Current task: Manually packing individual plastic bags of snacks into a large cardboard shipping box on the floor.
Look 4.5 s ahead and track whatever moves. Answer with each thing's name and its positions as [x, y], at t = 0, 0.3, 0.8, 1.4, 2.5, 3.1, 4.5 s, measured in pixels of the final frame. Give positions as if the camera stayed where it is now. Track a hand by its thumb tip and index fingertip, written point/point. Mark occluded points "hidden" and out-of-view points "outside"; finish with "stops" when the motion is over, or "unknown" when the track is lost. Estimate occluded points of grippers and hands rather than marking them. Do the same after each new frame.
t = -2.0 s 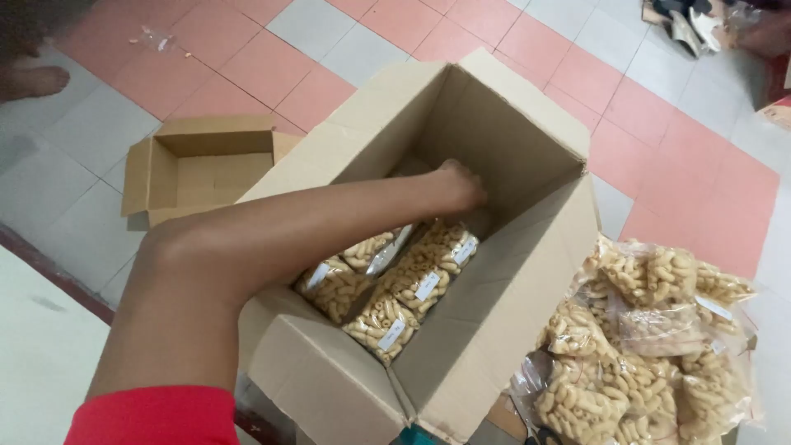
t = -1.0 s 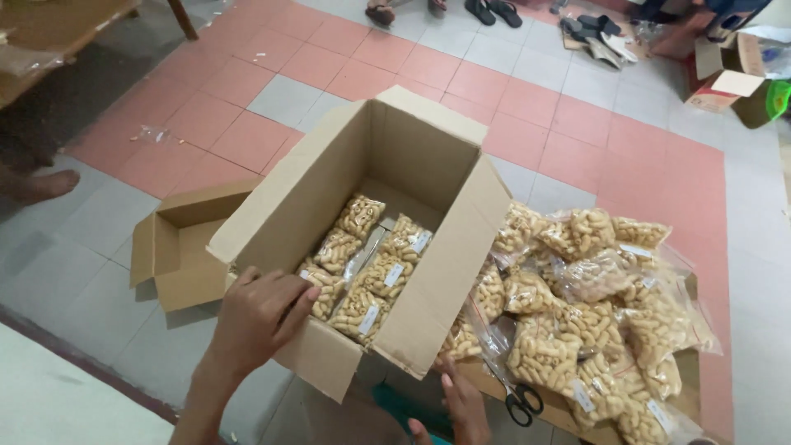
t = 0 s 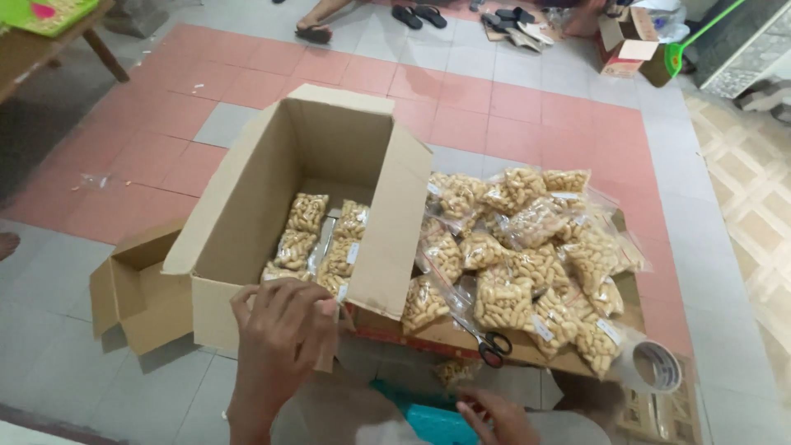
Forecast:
clear bag of snacks: [591, 257] [591, 257] [591, 257] [587, 261] [566, 298] [508, 363] [406, 402]
left hand: [328, 307]/[330, 302] [441, 399]/[439, 396] [418, 399]/[423, 399] [422, 359]/[437, 366] [514, 317]/[525, 286] [476, 353]/[497, 336] [376, 385]/[393, 389]
right hand: [460, 403]/[458, 395] [510, 372]/[511, 359] [471, 372]/[477, 354] [574, 276]/[600, 244] [605, 344]/[589, 302] [592, 400]/[605, 318] [391, 396]/[409, 388]

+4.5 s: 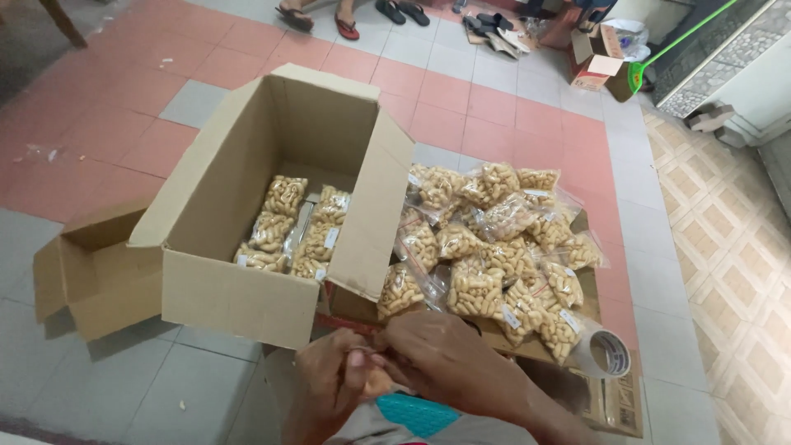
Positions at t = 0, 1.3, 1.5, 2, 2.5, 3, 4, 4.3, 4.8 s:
clear bag of snacks: [381, 375] [68, 440] outside outside [402, 385] [475, 374] [495, 379] [480, 372] [391, 346]
left hand: [356, 352]/[371, 358] [98, 416]/[127, 408] [44, 437]/[94, 434] [132, 425]/[158, 408] [384, 368]/[407, 349] [464, 333]/[464, 346] [479, 342]/[475, 349] [469, 333]/[469, 343] [387, 313]/[393, 313]
right hand: [372, 360]/[389, 355] [178, 379]/[185, 370] [183, 377]/[194, 364] [245, 387]/[240, 366] [452, 349]/[450, 342] [468, 353]/[459, 351] [482, 355]/[481, 360] [471, 349]/[461, 348] [428, 327]/[429, 314]

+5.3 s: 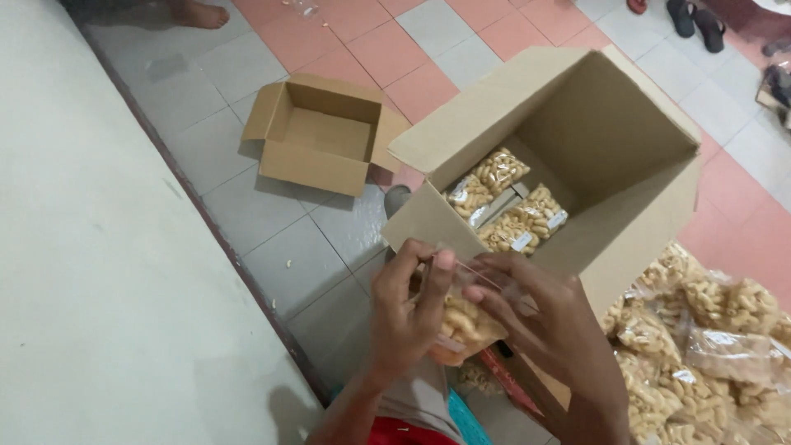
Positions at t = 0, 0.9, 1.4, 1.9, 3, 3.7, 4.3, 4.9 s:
clear bag of snacks: [463, 315] [427, 300] [475, 318] [567, 394] outside outside outside outside
left hand: [447, 261]/[442, 281] [429, 224]/[442, 223] [472, 282]/[470, 276] [599, 360]/[574, 355] outside outside outside outside
right hand: [472, 301]/[472, 266] [457, 237]/[461, 246] [485, 297]/[491, 284] [567, 372]/[580, 353] outside outside outside outside

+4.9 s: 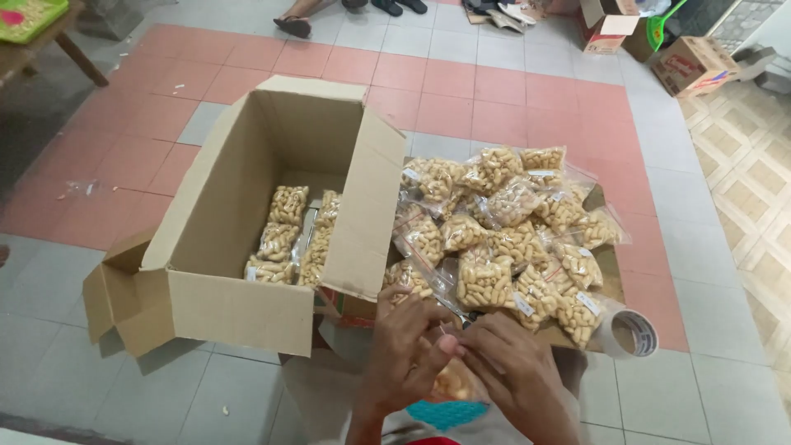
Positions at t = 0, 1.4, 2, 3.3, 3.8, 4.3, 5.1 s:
clear bag of snacks: [452, 375] [453, 358] [459, 379] [456, 376] [465, 385] [438, 369] [448, 365]
left hand: [450, 330]/[454, 331] [440, 326]/[440, 337] [447, 340]/[432, 361] [448, 342]/[449, 348] [459, 341]/[455, 352] [432, 333]/[434, 340] [438, 328]/[447, 326]
right hand: [457, 349]/[454, 344] [456, 338]/[461, 349] [463, 354]/[467, 367] [461, 353]/[458, 359] [468, 361]/[457, 350] [441, 337]/[437, 338] [452, 341]/[445, 342]

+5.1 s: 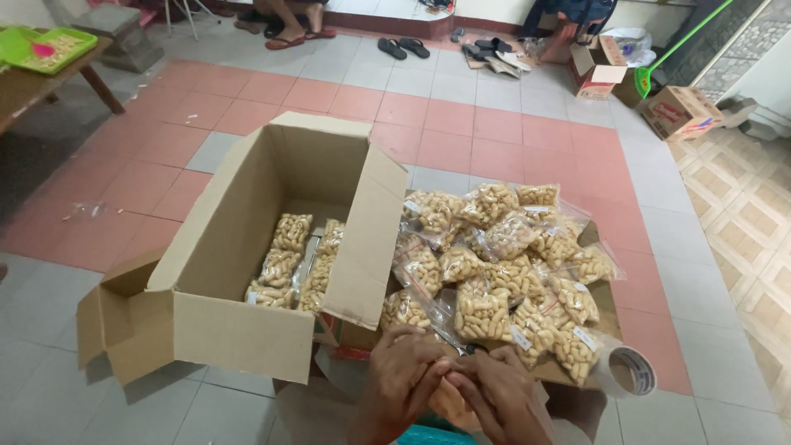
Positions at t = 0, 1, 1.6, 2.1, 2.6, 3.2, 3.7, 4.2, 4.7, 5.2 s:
clear bag of snacks: [450, 398] [448, 395] [432, 373] [416, 371] [425, 377] [441, 378] [473, 364] [480, 355] [472, 358] [451, 351]
left hand: [441, 358]/[449, 357] [449, 355]/[438, 379] [422, 339]/[426, 352] [396, 341]/[407, 355] [399, 335]/[410, 352] [420, 339]/[423, 363] [481, 403]/[462, 332] [493, 397]/[477, 337] [486, 397]/[461, 341] [464, 384]/[436, 335]
right hand: [453, 374]/[447, 375] [454, 371]/[468, 391] [438, 370]/[453, 388] [430, 388]/[448, 409] [459, 395]/[461, 408] [463, 383]/[467, 352] [487, 361]/[500, 357] [500, 325]/[516, 327] [472, 316]/[457, 301] [446, 315]/[444, 311]

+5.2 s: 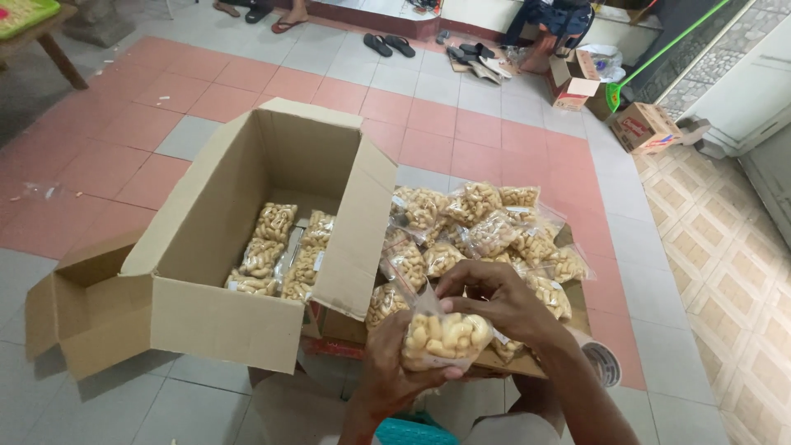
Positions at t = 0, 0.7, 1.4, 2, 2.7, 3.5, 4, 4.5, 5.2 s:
clear bag of snacks: [445, 336] [452, 330] [485, 350] [460, 351] [462, 359] [459, 359] [444, 358] [461, 357] [465, 350]
left hand: [456, 368]/[429, 322] [436, 371]/[423, 299] [455, 355]/[471, 325] [441, 343]/[440, 331] [459, 362]/[454, 331] [433, 346]/[452, 338] [405, 343]/[428, 327] [464, 364]/[456, 328] [464, 350]/[464, 326]
right hand: [442, 301]/[439, 298] [504, 333]/[465, 308] [542, 339]/[507, 333] [502, 383]/[484, 331] [473, 364]/[474, 337] [492, 355]/[469, 337] [423, 401]/[454, 328] [456, 362]/[475, 334] [487, 359]/[482, 332]

